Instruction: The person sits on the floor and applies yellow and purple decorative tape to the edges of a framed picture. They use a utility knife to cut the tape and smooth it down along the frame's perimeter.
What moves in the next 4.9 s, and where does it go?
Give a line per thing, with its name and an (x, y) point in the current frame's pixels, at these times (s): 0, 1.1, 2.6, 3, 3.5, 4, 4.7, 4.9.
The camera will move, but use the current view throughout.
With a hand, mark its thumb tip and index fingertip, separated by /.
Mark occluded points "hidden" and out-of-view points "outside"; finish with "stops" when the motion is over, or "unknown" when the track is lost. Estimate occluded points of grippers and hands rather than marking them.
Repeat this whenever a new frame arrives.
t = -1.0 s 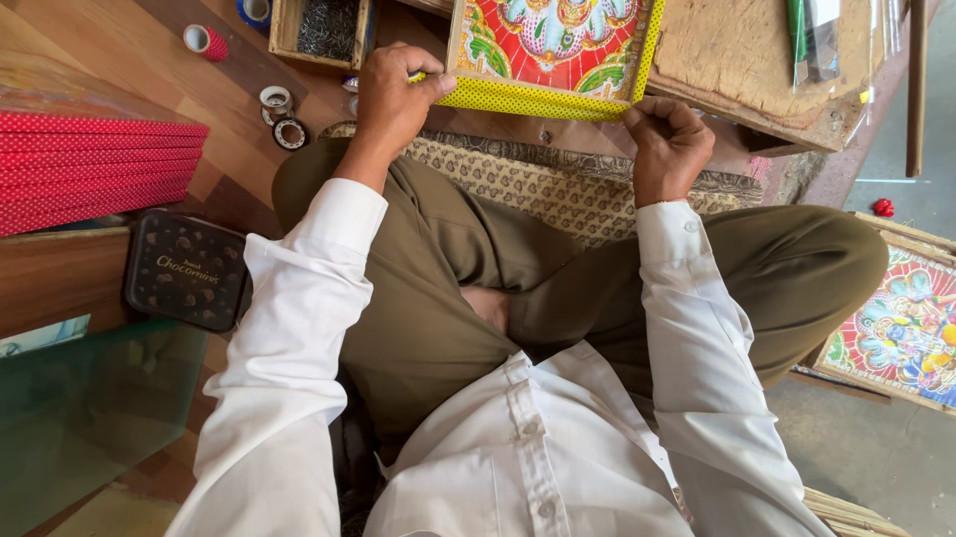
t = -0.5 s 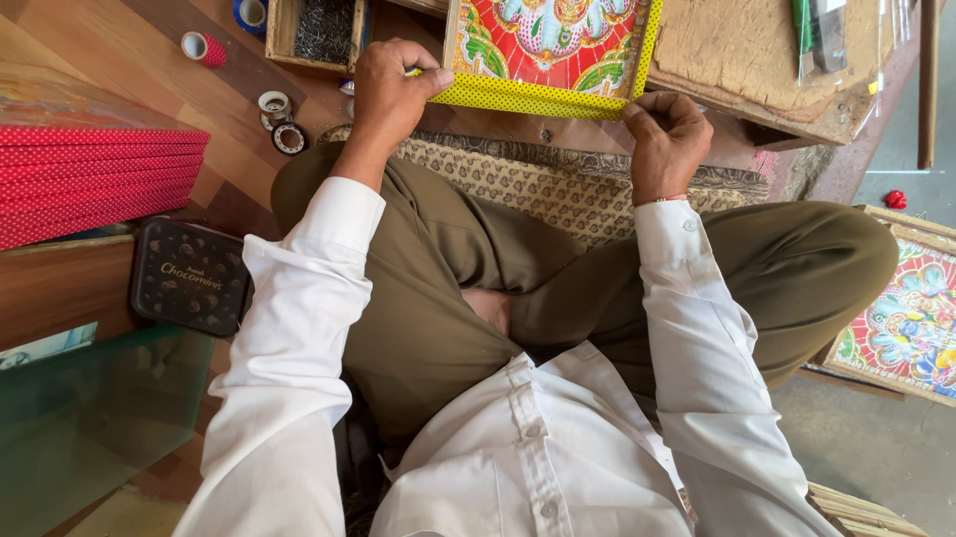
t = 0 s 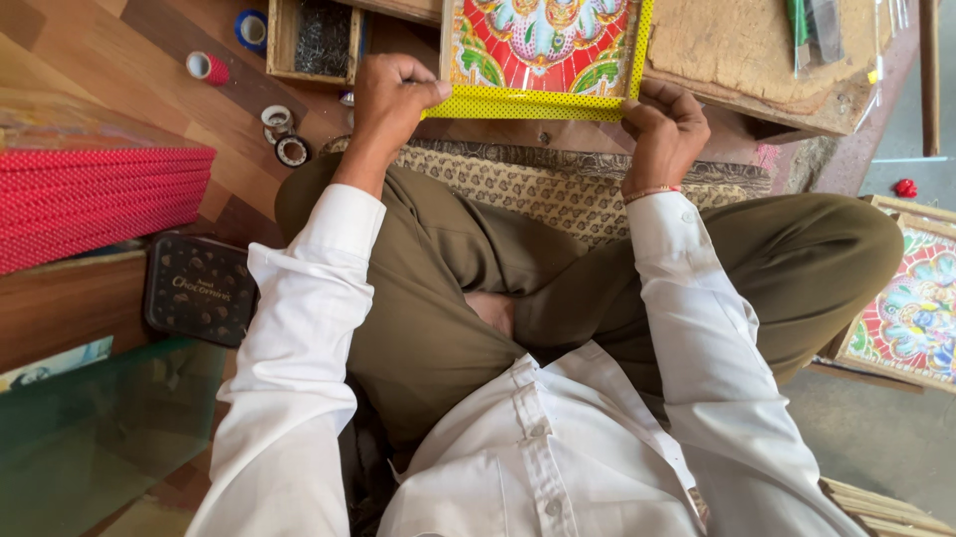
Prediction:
framed colorful deity picture with yellow edging: (544, 45) outside (562, 111) (598, 113) (601, 115) (593, 117) (579, 116) (580, 117)
yellow dotted decorative tape strip: (523, 104) (538, 104) (567, 64) (636, 67) (646, 76) (645, 72) (609, 58) (609, 58)
left hand: (447, 87)/(439, 89) (456, 97)/(455, 100) (512, 102)/(467, 65) (651, 92)/(640, 29) (644, 55)/(618, 68) (644, 51)/(615, 52) (581, 49)/(563, 28) (586, 42)/(560, 40)
right hand: (636, 102)/(645, 88) (483, 82)/(497, 64) (681, 109)/(659, 68) (679, 109)/(664, 64) (691, 97)/(698, 72) (696, 55)/(700, 66) (650, 103)/(648, 74) (626, 109)/(616, 74)

